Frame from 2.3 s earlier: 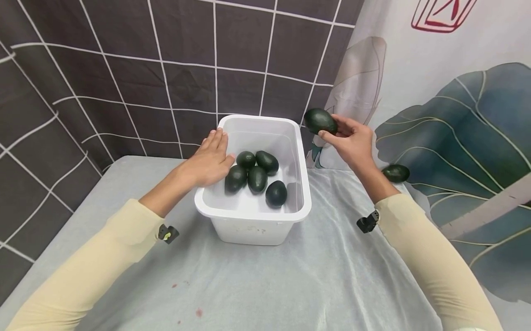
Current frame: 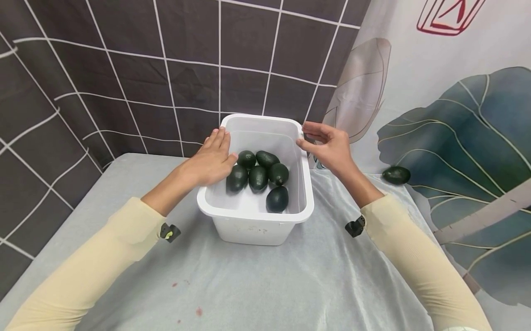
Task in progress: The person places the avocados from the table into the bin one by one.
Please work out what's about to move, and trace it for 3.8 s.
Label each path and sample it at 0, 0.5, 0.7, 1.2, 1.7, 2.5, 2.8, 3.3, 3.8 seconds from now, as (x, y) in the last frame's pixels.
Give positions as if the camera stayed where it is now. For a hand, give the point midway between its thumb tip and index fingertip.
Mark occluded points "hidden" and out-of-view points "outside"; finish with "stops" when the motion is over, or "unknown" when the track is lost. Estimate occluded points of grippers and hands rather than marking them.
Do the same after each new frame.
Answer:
right hand: (304, 133) (311, 135) (315, 135) (332, 140) (361, 147) (397, 157) (402, 162) (412, 169) (411, 173)

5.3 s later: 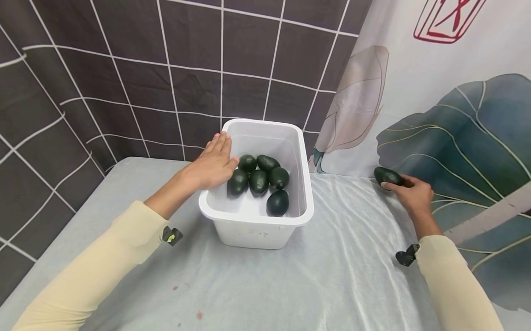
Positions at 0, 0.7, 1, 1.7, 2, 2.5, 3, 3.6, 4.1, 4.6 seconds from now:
dark green elongated avocado: (387, 177) (368, 164) (358, 158) (341, 158) (335, 155) (329, 147) (326, 140) (319, 132) (313, 127) (303, 125)
right hand: (400, 178) (379, 163) (368, 159) (350, 160) (344, 157) (339, 148) (334, 141) (327, 133) (321, 127) (312, 125)

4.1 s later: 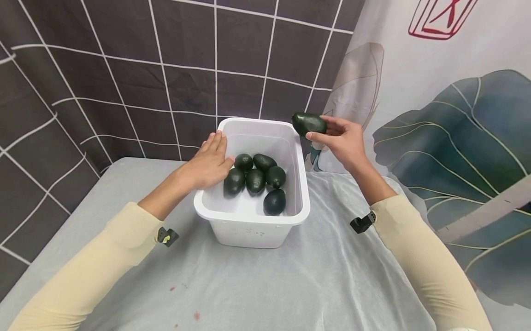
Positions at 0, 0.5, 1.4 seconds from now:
dark green elongated avocado: (309, 125) (299, 123) (252, 157)

